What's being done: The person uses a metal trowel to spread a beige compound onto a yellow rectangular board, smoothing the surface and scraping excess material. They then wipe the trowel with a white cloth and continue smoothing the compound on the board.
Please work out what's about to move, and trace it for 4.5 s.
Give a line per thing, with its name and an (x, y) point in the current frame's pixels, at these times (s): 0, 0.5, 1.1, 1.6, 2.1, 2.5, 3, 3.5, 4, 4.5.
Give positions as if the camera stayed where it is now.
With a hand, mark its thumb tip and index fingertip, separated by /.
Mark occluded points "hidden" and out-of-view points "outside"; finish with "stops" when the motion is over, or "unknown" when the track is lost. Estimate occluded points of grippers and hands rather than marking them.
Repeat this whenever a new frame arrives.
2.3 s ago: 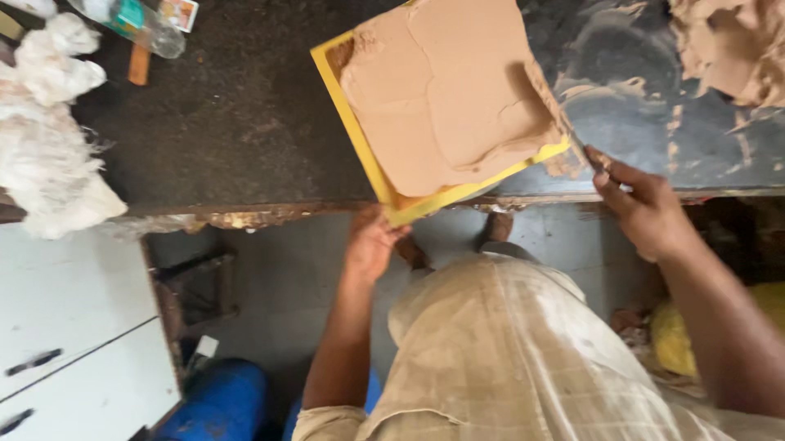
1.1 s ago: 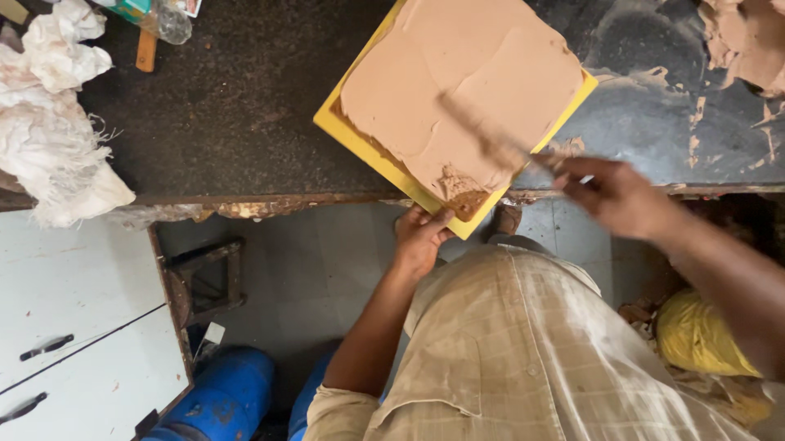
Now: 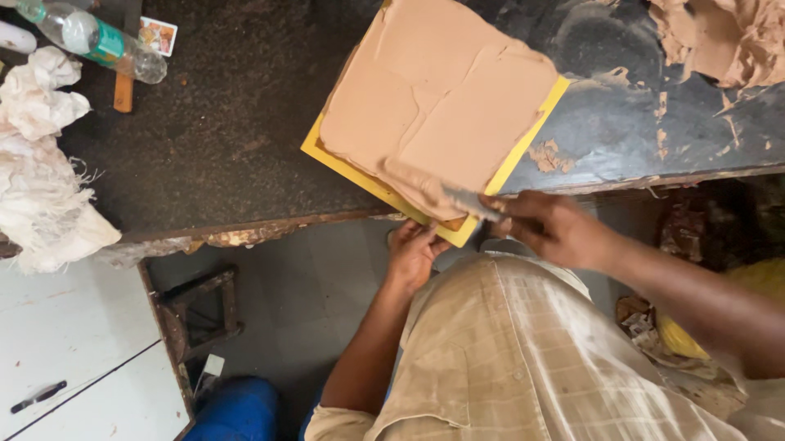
square frosted cake on yellow board: (435, 108) (419, 103) (445, 103) (445, 103) (445, 103) (445, 103) (445, 103) (336, 214) (232, 178) (172, 108)
long metal palette knife: (454, 198) (536, 118) (516, 97) (614, 174) (775, 263) (551, 155) (713, 86) (637, 95) (495, 82) (198, 116)
left hand: (432, 224)/(436, 214) (372, 211)/(393, 205) (469, 254)/(482, 237) (523, 253)/(515, 250) (613, 269)/(586, 263) (514, 224)/(518, 233) (676, 204)/(667, 168) (382, 219)/(383, 210) (310, 192)/(319, 189) (308, 160)/(295, 147)
right hand: (508, 233)/(488, 205) (584, 175)/(579, 144) (506, 177)/(496, 164) (627, 241)/(606, 233) outside (756, 135)/(753, 137) (715, 123)/(723, 108) (662, 83)/(666, 80) (484, 75)/(483, 80) (214, 120)/(202, 114)

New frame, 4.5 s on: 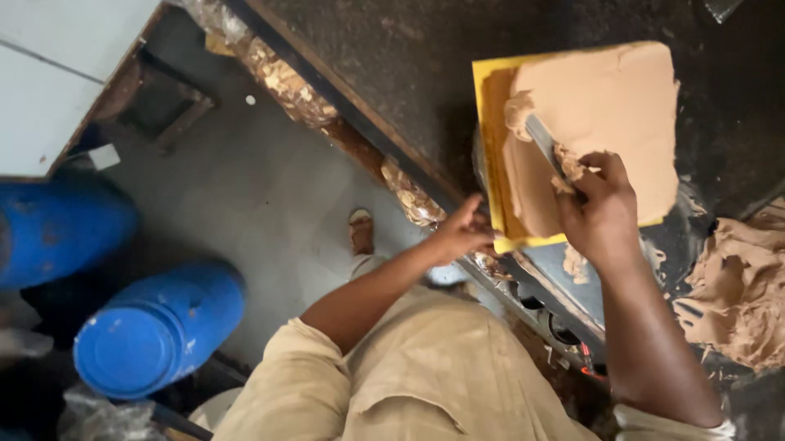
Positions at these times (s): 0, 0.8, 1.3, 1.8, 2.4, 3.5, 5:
square frosted cake on yellow board: (577, 145) (557, 145) (557, 144) (566, 137) (562, 135) (576, 131) (639, 178)
long metal palette knife: (558, 159) (589, 58) (602, 92) (603, 172) (605, 197) (635, 33) (685, 329)
left hand: (496, 234)/(484, 190) (496, 248)/(497, 223) (492, 249)/(494, 212) (479, 251)/(482, 200) (474, 247)/(478, 199) (484, 248)/(489, 199) (452, 232)/(456, 222)
right hand: (563, 186)/(565, 169) (546, 92)/(553, 89) (580, 128)/(573, 117) (567, 201)/(557, 191) (560, 220)/(553, 204) (617, 54)/(617, 56) (676, 342)/(720, 355)

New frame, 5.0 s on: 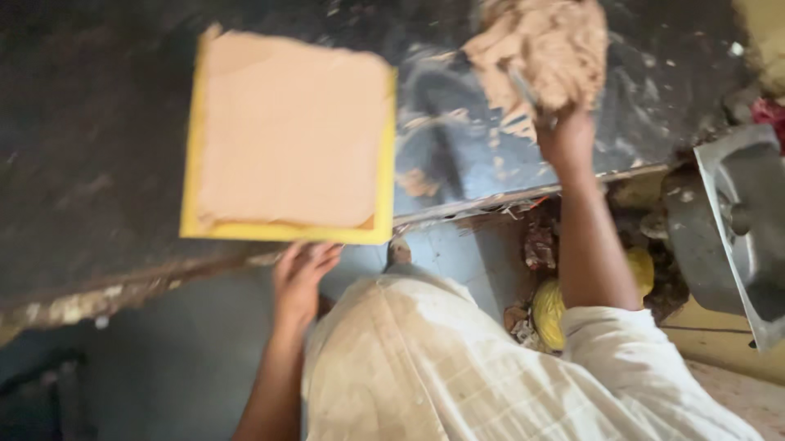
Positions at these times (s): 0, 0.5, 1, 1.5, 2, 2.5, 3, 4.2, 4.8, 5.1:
square frosted cake on yellow board: (292, 137) (294, 137) (305, 170) (367, 120) (367, 139) (354, 139) (339, 133) (352, 143) (388, 155) (351, 142)
long metal palette knife: (532, 100) (561, 124) (521, 139) (361, 161) (266, 140) (347, 177) (309, 170) (398, 238) (484, 84) (597, 146)
left hand: (317, 252)/(316, 238) (330, 270)/(323, 240) (322, 273)/(322, 250) (391, 230)/(371, 200) (384, 242)/(380, 218) (386, 252)/(363, 217) (379, 254)/(347, 213) (370, 267)/(337, 220) (317, 266)/(311, 243) (371, 255)/(366, 234)
right hand: (537, 117)/(569, 89) (562, 143)/(567, 134) (521, 127)/(510, 131) (368, 158)/(356, 157) (264, 187)/(262, 178) (348, 208)/(332, 203) (322, 207)/(295, 202) (385, 275)/(370, 264) (463, 110)/(454, 94) (593, 162)/(599, 156)

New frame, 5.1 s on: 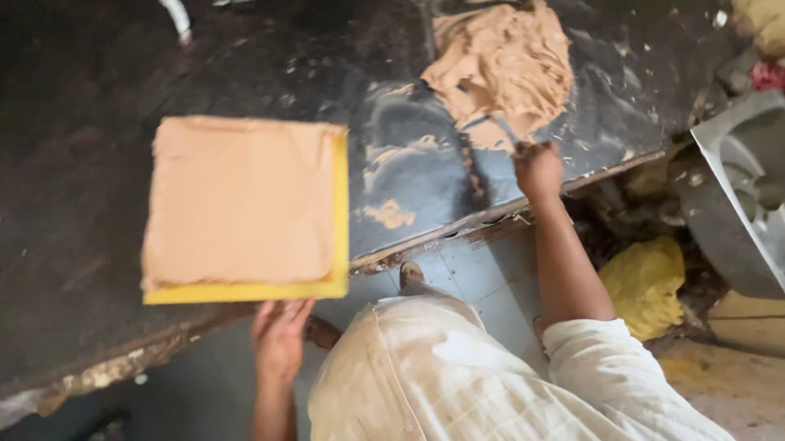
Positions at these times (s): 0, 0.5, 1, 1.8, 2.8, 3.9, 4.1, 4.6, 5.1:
square frosted cake on yellow board: (245, 208) (244, 202) (279, 181) (291, 173) (305, 195) (257, 195) (259, 208) (296, 169) (289, 165)
long metal palette knife: (513, 137) (533, 131) (422, 147) (202, 192) (222, 136) (507, 137) (464, 150) (363, 216) (299, 216)
left hand: (289, 308)/(287, 287) (259, 302)/(270, 300) (317, 277)/(292, 260) (331, 259)/(309, 233) (325, 272)/(298, 241) (290, 300)/(279, 290) (299, 306)/(286, 294) (344, 268)/(315, 245) (345, 262)/(323, 238)
right hand: (514, 154)/(518, 147) (540, 146)/(543, 142) (435, 159)/(427, 156) (198, 224)/(198, 219) (227, 166)/(205, 159) (495, 122)/(491, 127) (459, 142)/(453, 148) (359, 222)/(357, 218) (298, 247)/(292, 242)

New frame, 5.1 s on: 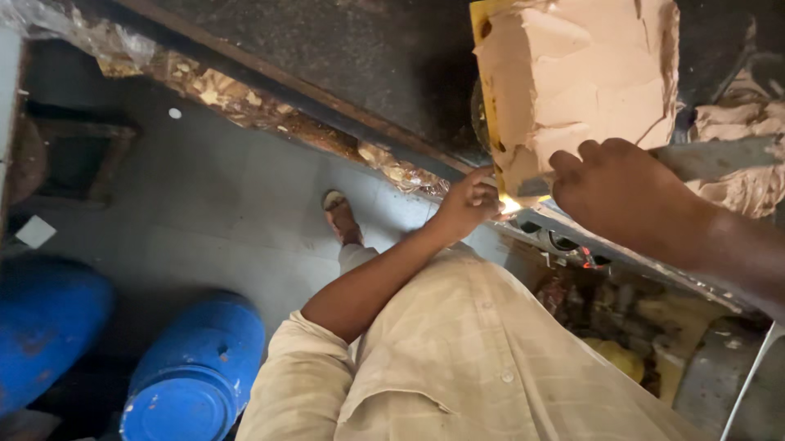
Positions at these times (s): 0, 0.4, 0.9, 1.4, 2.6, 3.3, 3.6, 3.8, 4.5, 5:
square frosted cake on yellow board: (574, 88) (578, 85) (587, 84) (574, 85) (568, 27) (562, 44) (546, 63) (543, 75) (552, 70) (567, 62)
long metal palette knife: (650, 167) (645, 143) outside (600, 2) outside (624, 91) (569, 33) outside (625, 77) (630, 83)
left hand: (499, 208)/(501, 170) (499, 209)/(500, 168) (504, 199)/(505, 158) (500, 168)/(501, 147) (449, 123)/(466, 106) (439, 97)/(449, 88) (417, 90)/(443, 94) (432, 121)/(468, 125) (437, 123)/(479, 124) (424, 119)/(478, 127)
right hand: (593, 182)/(586, 171) (601, 177)/(588, 164) (595, 0)/outside (597, 14)/(598, 14) (563, 29)/(561, 14) (587, 128)/(576, 120) (558, 71)/(539, 57) (519, 34)/(517, 25) (572, 124)/(565, 113) (569, 123)/(558, 109)

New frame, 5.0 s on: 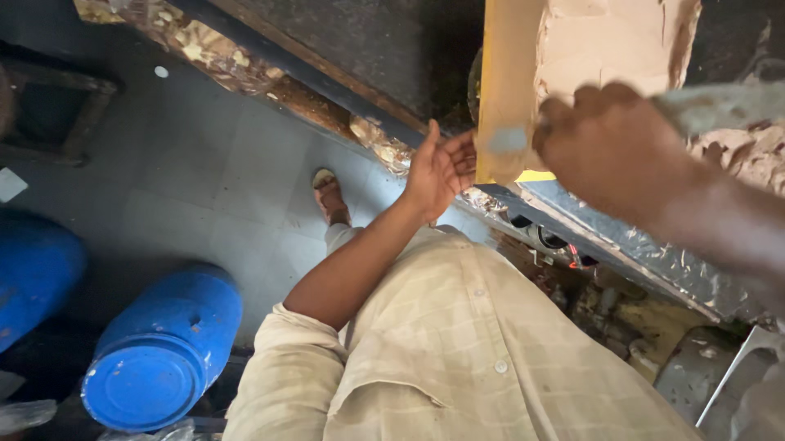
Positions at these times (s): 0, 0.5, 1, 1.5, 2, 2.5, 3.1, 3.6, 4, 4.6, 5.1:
square frosted cake on yellow board: (583, 76) (557, 57) (494, 47) (476, 54) (514, 51) (512, 67) (512, 77) (526, 71) (524, 88) (523, 82) (530, 86)
long metal palette knife: (644, 116) (654, 213) (657, 247) (629, 253) (545, 130) (548, 23) outside (557, 132) outside (556, 131) (579, 114)
left hand: (430, 122)/(484, 133) (466, 168)/(475, 156) (444, 160)/(446, 162) (432, 161)/(435, 150) (441, 142)/(426, 112) (433, 144)/(448, 128) (427, 150)/(449, 128) (427, 146)/(437, 105) (436, 156)/(441, 113) (430, 154)/(432, 106) (425, 159)/(443, 128)
right hand: (577, 150)/(567, 133) (723, 115)/(746, 114) (647, 252)/(654, 254) (638, 233)/(630, 230) (552, 150)/(558, 127) (541, 51)/(529, 38) (490, 49)/(487, 40) (512, 151)/(506, 141) outside (505, 160)/(505, 157) (522, 128)/(516, 115)

